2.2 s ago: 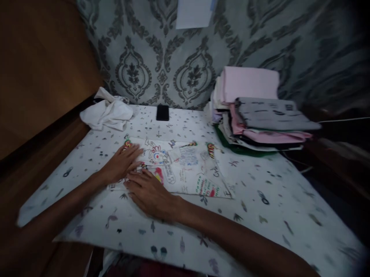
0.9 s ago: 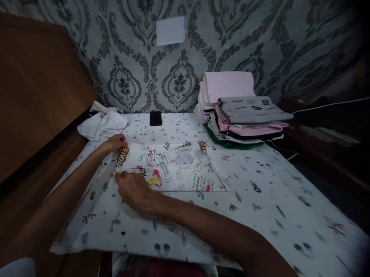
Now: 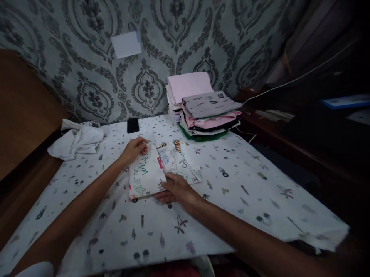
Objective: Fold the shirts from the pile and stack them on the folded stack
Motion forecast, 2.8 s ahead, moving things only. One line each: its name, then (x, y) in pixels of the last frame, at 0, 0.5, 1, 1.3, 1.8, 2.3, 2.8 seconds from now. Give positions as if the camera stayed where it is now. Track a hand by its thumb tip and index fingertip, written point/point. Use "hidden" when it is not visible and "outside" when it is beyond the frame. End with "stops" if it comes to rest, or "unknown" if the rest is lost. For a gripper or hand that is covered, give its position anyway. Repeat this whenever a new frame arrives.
left hand: (147, 144)/(147, 144) (154, 162)/(156, 153) (138, 158)/(141, 155) (137, 149)/(134, 150) (135, 150)/(135, 151) (133, 198)/(131, 194) (125, 204)/(134, 201)
right hand: (159, 183)/(156, 178) (164, 176)/(161, 167) (146, 156)/(145, 150) (144, 158)/(146, 149) (144, 159)/(147, 150) (135, 161)/(137, 152) (129, 165)/(132, 155)

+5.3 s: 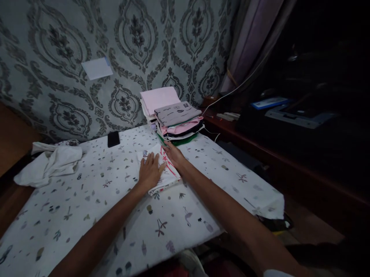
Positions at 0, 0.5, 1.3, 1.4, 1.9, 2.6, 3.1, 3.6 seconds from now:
white shirt with colorful doodles: (163, 169) (155, 172) (157, 171) (155, 171) (156, 170) (161, 170) (158, 172) (153, 176)
left hand: (164, 163)/(159, 154) (143, 150)/(142, 150) (143, 165)/(141, 168) (152, 188)/(146, 188) (146, 201)/(152, 200) (159, 152)/(162, 148) (141, 164)/(139, 164) (148, 169)/(153, 147)
right hand: (163, 140)/(158, 141) (152, 156)/(151, 150) (149, 158)/(150, 152) (149, 158)/(150, 152) (150, 158)/(150, 152) (141, 196)/(137, 184) (157, 160)/(154, 154) (159, 146)/(155, 143)

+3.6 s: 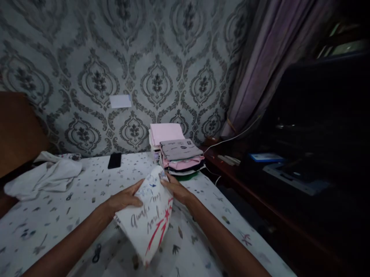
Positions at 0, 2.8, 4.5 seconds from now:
white shirt with colorful doodles: (147, 213) (168, 133) (163, 133)
red and white lattice-patterned shirt: hidden (68, 152) (56, 135)
left hand: (144, 205)/(153, 179) (97, 163)/(99, 154) (58, 117)/(51, 119)
right hand: (160, 181)/(155, 174) (170, 128)/(172, 127) (99, 179)/(105, 165)

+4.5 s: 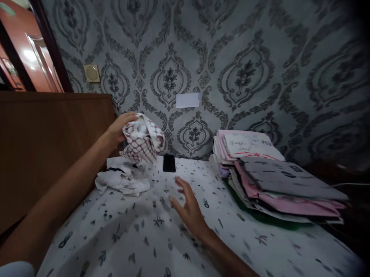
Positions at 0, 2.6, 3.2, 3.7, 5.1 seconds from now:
red and white lattice-patterned shirt: (142, 140) outside (220, 255) (182, 258) (184, 210)
crumpled plain white shirt: (121, 180) (131, 159) stops
left hand: (141, 120)/(136, 121) (128, 170)/(128, 168) (154, 212)/(158, 211) (140, 213)/(133, 222) (163, 209)/(174, 212)
right hand: (171, 195)/(174, 177) outside/(248, 262) unknown

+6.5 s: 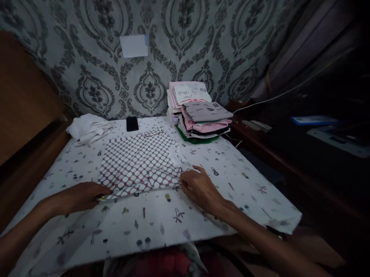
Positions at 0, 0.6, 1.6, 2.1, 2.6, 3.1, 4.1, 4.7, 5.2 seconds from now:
red and white lattice-patterned shirt: (140, 164) (144, 168) (146, 171) (147, 172) (147, 170) (145, 170) (144, 171) (144, 171) (142, 174)
right hand: (185, 183)/(182, 189) (188, 172)/(191, 170) (196, 201)/(190, 194) (186, 197)/(184, 195) (164, 148)/(163, 142) (158, 132)/(158, 128) (162, 145)/(162, 139) (160, 183)/(154, 173) (181, 198)/(175, 200)

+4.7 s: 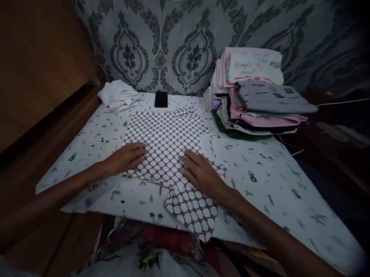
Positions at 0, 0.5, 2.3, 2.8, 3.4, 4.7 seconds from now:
red and white lattice-patterned shirt: (165, 152) (165, 154) (166, 163) (166, 164) (166, 168) (168, 162)
left hand: (143, 158)/(149, 153) (120, 200)/(116, 197) (130, 139)/(132, 142) (126, 137)/(126, 139) (152, 136)/(153, 127) (182, 163)/(186, 159)
right hand: (183, 169)/(177, 157) (208, 193)/(199, 192) (201, 142)/(201, 141) (206, 153)/(201, 152) (185, 138)/(187, 129) (210, 165)/(204, 167)

